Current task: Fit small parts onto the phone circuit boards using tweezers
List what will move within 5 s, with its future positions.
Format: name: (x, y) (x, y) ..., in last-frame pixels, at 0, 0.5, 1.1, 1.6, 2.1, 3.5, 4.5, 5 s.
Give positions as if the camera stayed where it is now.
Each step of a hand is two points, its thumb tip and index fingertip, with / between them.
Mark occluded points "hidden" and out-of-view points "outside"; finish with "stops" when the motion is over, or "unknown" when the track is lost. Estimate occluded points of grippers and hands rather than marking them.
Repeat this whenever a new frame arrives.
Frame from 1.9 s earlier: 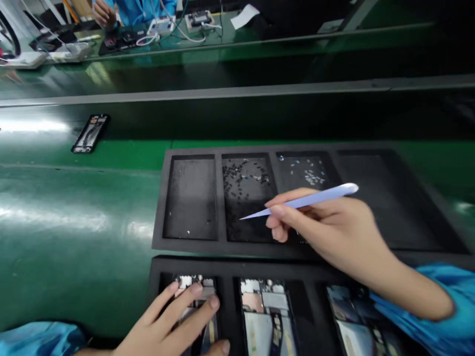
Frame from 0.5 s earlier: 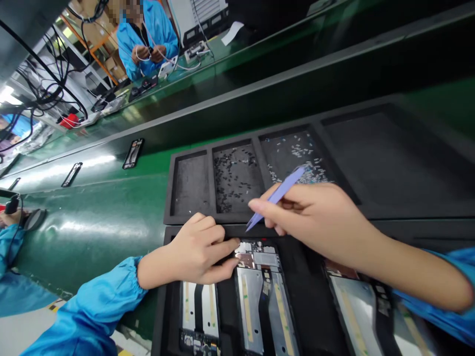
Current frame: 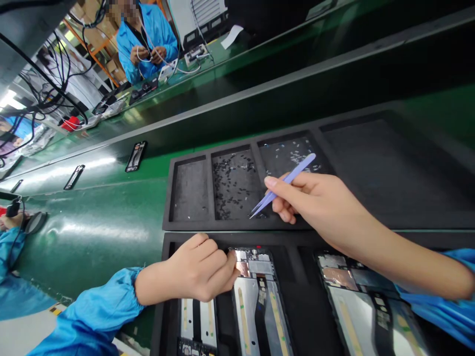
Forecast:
purple tweezers: (284, 185) (282, 184) (283, 184) (272, 238) (269, 241) (314, 149) (274, 168) (260, 181)
left hand: (236, 268)/(235, 253) (234, 267)/(232, 249) (235, 269)/(233, 253) (236, 273)/(230, 257) (237, 276)/(232, 253) (234, 275)/(233, 251) (230, 283)/(235, 254) (229, 280)/(234, 254)
right hand: (262, 179)/(275, 207) (260, 179)/(275, 205) (262, 177)/(273, 202) (248, 244)/(253, 250) (244, 245)/(250, 249) (275, 151)/(286, 169) (252, 173)/(256, 184) (244, 187)/(242, 189)

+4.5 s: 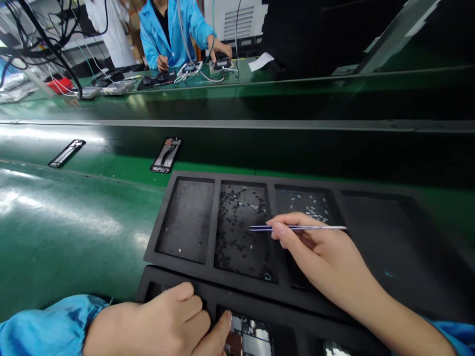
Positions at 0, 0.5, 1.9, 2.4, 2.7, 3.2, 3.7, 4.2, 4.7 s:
purple tweezers: (297, 227) (278, 236) outside outside outside outside outside outside outside
left hand: (215, 355)/(228, 316) (214, 350)/(226, 316) outside outside/(326, 345) outside/(330, 344) outside/(329, 343) outside/(338, 349) outside/(331, 342) outside/(331, 344)
right hand: (271, 225)/(267, 234) (258, 238)/(251, 235) outside (420, 353)/outside outside (419, 349)/outside outside outside outside

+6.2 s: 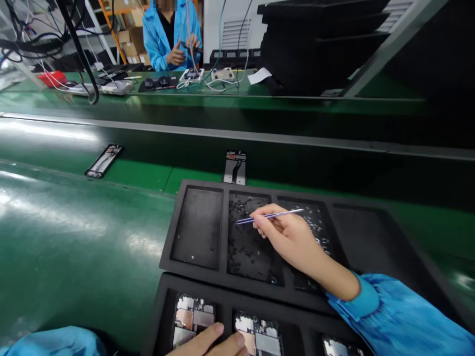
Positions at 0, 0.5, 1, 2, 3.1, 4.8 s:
purple tweezers: (269, 216) (272, 214) (273, 214) (269, 226) (222, 296) hidden
right hand: (253, 218)/(251, 224) (255, 213)/(253, 219) (257, 212)/(259, 219) (251, 223)/(258, 226) (199, 288)/(221, 300) unknown

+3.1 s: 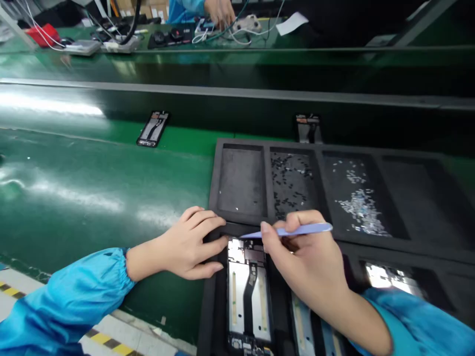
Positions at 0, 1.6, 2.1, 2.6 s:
purple tweezers: (286, 231) hidden hidden (361, 292)

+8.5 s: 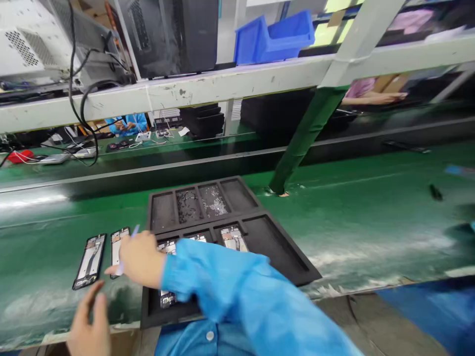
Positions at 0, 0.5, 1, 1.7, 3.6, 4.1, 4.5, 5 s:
purple tweezers: (128, 249) (328, 288) (303, 193) (246, 170) (234, 207) (230, 207) (225, 184) (206, 191)
black foam tray with three phones: (221, 265) (227, 270) (213, 198) (203, 169) stops
open phone frame with circuit board: (120, 250) (120, 250) (120, 250) hidden hidden (213, 228) (214, 230) (216, 231)
left hand: (97, 292)/(95, 283) (134, 311)/(136, 294) (123, 228)/(125, 231) (163, 185)/(160, 184) unknown
right hand: (117, 266)/(134, 251) (305, 269)/(322, 283) (283, 186)/(296, 194) (236, 166)/(238, 164) (234, 213)/(224, 200) (227, 207)/(222, 203) (217, 192)/(219, 195) (198, 196)/(201, 199)

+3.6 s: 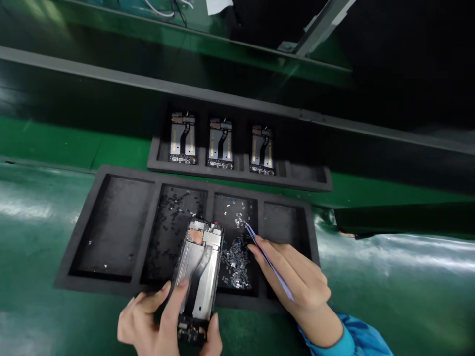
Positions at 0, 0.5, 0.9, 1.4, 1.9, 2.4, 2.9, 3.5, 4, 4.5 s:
purple tweezers: (269, 261) (261, 257) (309, 255) (224, 213) (227, 212) (224, 215) (227, 212) (230, 224) (211, 205) (200, 214)
right hand: (256, 253)/(255, 240) (249, 246)/(246, 238) (262, 253)/(260, 254) (199, 217)/(202, 222) (201, 217)/(203, 221) (196, 219)/(202, 223) (195, 218)/(199, 222) (202, 226)/(197, 227) (194, 205)/(186, 204) (183, 218)/(185, 220)

